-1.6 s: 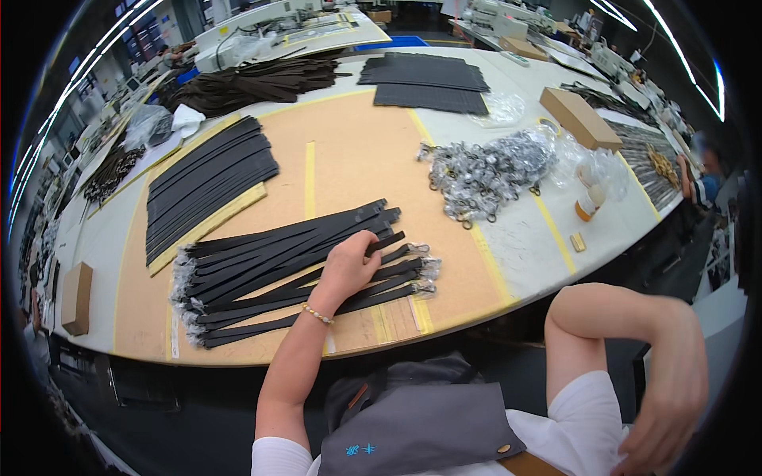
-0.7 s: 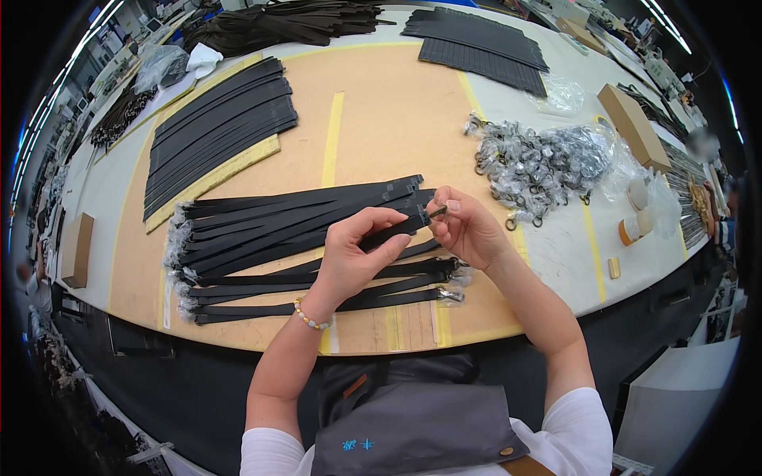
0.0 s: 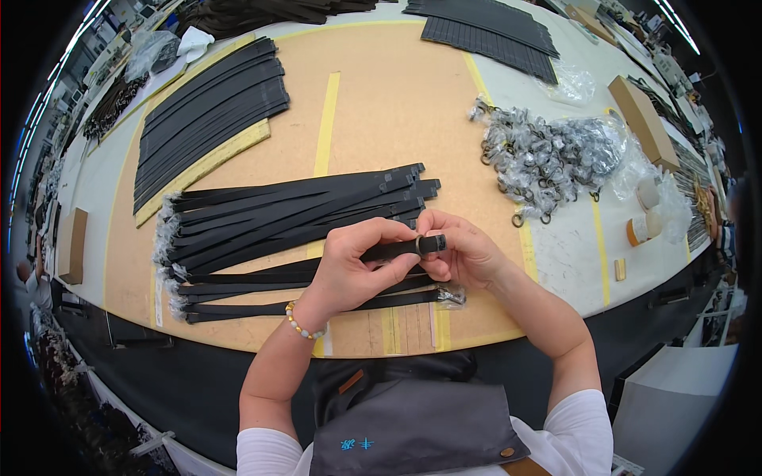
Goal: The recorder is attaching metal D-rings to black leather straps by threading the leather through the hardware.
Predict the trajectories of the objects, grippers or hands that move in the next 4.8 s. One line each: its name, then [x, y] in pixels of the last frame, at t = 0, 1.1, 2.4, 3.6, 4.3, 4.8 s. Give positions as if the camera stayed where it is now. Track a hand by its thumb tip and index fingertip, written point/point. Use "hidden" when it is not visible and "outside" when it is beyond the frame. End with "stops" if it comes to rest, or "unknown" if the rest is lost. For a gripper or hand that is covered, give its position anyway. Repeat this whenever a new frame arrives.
black leather strap: [304, 269] [305, 267] [305, 267] [339, 275] [332, 275] [332, 275]
black leather strap: hidden hidden hidden [301, 237] [301, 250] [302, 256]
metal ring clasp in plastic wrap: [424, 244] hidden [438, 263] [449, 256] [454, 260] [454, 260]
metal ring clasp in plastic wrap: hidden hidden hidden hidden [459, 224] [440, 224]
left hand: [411, 256]/[408, 238] [408, 272]/[402, 256] [408, 276]/[408, 248] [376, 223]/[371, 208] [399, 229]/[393, 210] [403, 239]/[400, 220]
right hand: [435, 232]/[428, 234] [418, 259]/[420, 265] [414, 267]/[419, 268] [432, 262]/[446, 251] [472, 225]/[479, 222] [446, 230]/[449, 216]

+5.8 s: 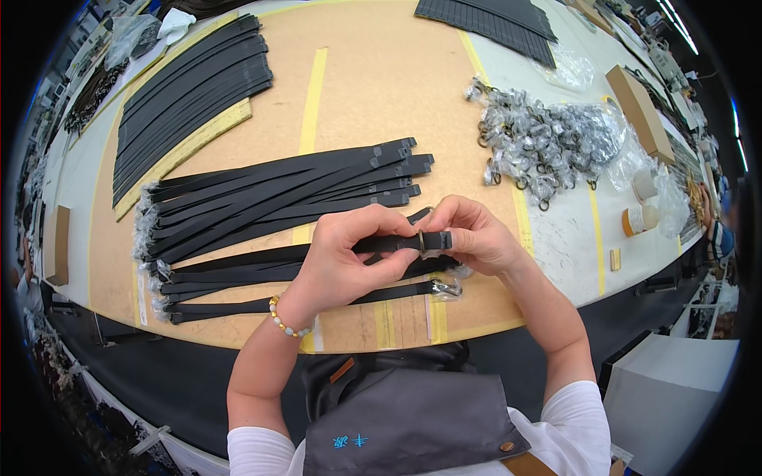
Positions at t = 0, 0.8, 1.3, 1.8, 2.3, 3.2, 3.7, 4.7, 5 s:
black leather strap: [295, 253] [298, 264] [293, 266] [294, 265] [294, 264] [305, 270] [316, 268] hidden hidden
black leather strap: hidden hidden hidden hidden hidden [277, 209] [281, 205] [291, 224] [290, 227]
metal ring clasp in plastic wrap: [424, 243] [434, 242] [440, 241] [441, 242] [437, 254] [431, 262] [473, 258] stops
metal ring clasp in plastic wrap: hidden hidden hidden hidden hidden hidden [488, 169] [437, 212] [435, 211]
left hand: [407, 252]/[407, 234] [413, 262]/[405, 244] [408, 264]/[404, 247] [408, 262]/[406, 246] [398, 267]/[418, 238] [360, 179]/[352, 173] [379, 170]/[363, 162] [407, 223]/[408, 209] [410, 225]/[409, 211]
right hand: [439, 236]/[429, 222] [418, 253]/[421, 252] [416, 253]/[422, 254] [415, 255]/[424, 257] [410, 263]/[412, 260] [406, 281]/[430, 265] [488, 177]/[495, 173] [443, 212]/[443, 214] [436, 217]/[438, 210]

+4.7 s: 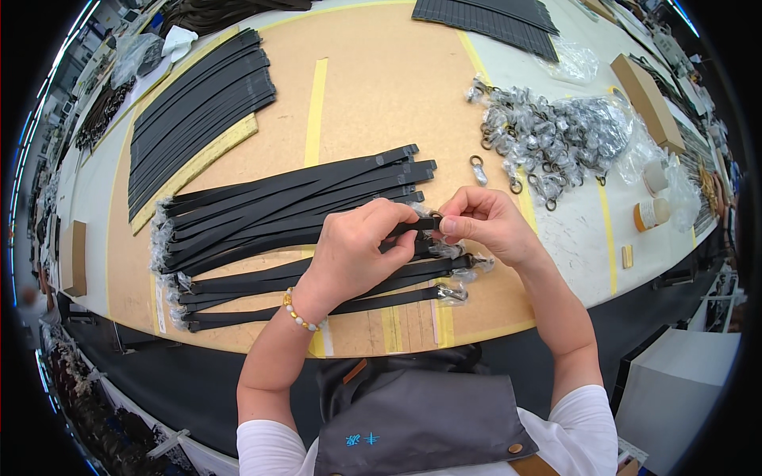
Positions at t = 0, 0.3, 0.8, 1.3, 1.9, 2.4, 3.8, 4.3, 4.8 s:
black leather strap: [298, 237] [297, 239] [293, 237] [293, 248] [296, 256] [297, 256] [306, 260] stops
metal ring clasp in plastic wrap: [439, 219] [438, 218] [441, 218] [440, 224] [444, 222] [443, 236] hidden hidden hidden
left hand: [410, 231]/[410, 218] [413, 233]/[411, 219] [410, 231]/[408, 216] [411, 236]/[406, 220] [416, 238]/[409, 219] [421, 247]/[416, 230] [426, 264]/[423, 243] [421, 262]/[416, 246] [422, 263]/[419, 248]
right hand: [445, 219]/[446, 220] [439, 224]/[441, 216] [446, 229]/[433, 205] [444, 237]/[433, 207] [436, 237]/[434, 203] [435, 249]/[431, 219] [434, 254]/[436, 253] stops

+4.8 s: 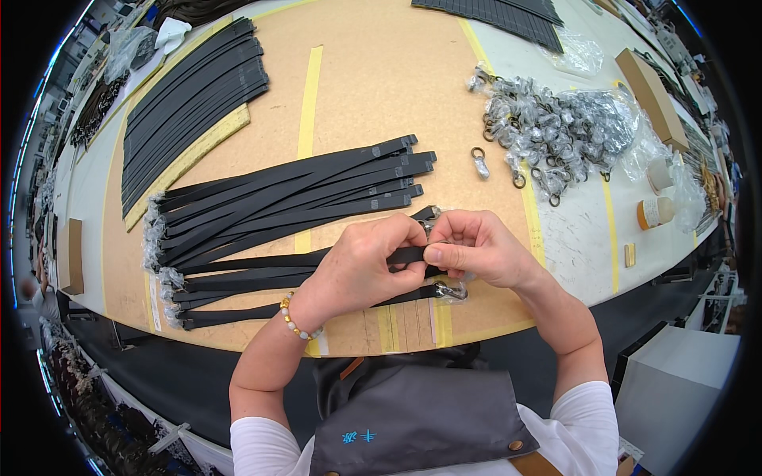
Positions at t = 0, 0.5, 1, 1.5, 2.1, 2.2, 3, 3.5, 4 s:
black leather strap: hidden hidden hidden hidden [285, 223] [286, 223] [284, 234] [290, 248] [294, 252]
metal ring clasp in plastic wrap: hidden [452, 249] hidden hidden [454, 255] [458, 231] [457, 234] hidden hidden
metal ring clasp in plastic wrap: [480, 163] [480, 163] [480, 163] [480, 163] [480, 163] [480, 163] [434, 192] [428, 230] [434, 245]
left hand: [420, 261]/[417, 246] [426, 265]/[426, 247] [421, 260]/[417, 245] [422, 271]/[419, 254] [373, 208]/[368, 194] [373, 206]/[368, 192] [397, 215]/[393, 192] [412, 243]/[406, 226] [418, 261]/[418, 250]
right hand: [429, 252]/[435, 254] [424, 254]/[431, 252] [433, 249]/[424, 253] [427, 259]/[440, 271] [424, 261]/[456, 262] [433, 234]/[457, 232] [444, 204]/[445, 185] [444, 229]/[434, 210] [428, 259]/[424, 249]

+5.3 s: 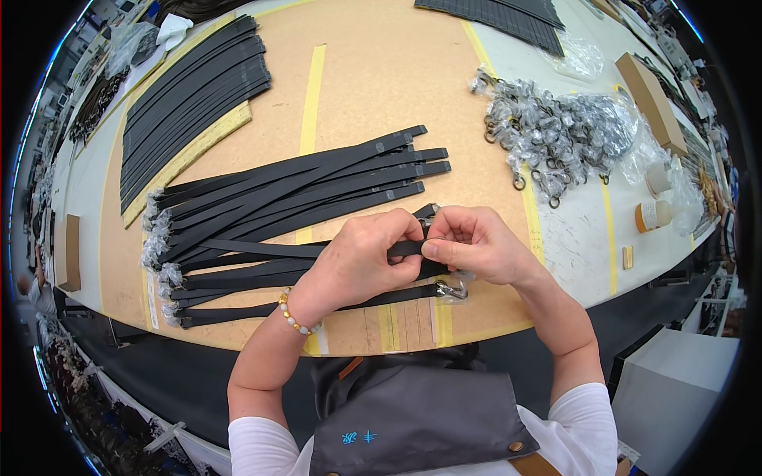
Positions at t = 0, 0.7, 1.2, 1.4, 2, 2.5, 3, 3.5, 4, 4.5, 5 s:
black leather strap: hidden hidden hidden hidden hidden [283, 190] [294, 219] [296, 228] [296, 242] [302, 248] [310, 245]
metal ring clasp in plastic wrap: hidden hidden [445, 243] [450, 249] [465, 259] [465, 259] [465, 259] hidden hidden hidden hidden
metal ring clasp in plastic wrap: hidden hidden hidden hidden [518, 161] [486, 168] [453, 193] [453, 212] [435, 222] [446, 245] [458, 236]
left hand: [415, 255]/[412, 240] [417, 259]/[417, 243] [415, 260]/[417, 243] [412, 264]/[415, 242] [401, 214]/[397, 202] [378, 152]/[366, 145] [414, 211]/[412, 189] [418, 225]/[418, 208] [416, 234]/[416, 214] [428, 257]/[432, 241] [426, 258]/[419, 235]
right hand: [426, 247]/[434, 250] [426, 248]/[432, 252] [420, 252]/[430, 255] [418, 255]/[436, 258] [511, 167]/[530, 166] [482, 175]/[491, 183] [459, 194]/[443, 184] [460, 200]/[433, 197] [466, 214]/[445, 210] [445, 253]/[434, 240] [436, 248]/[437, 249]

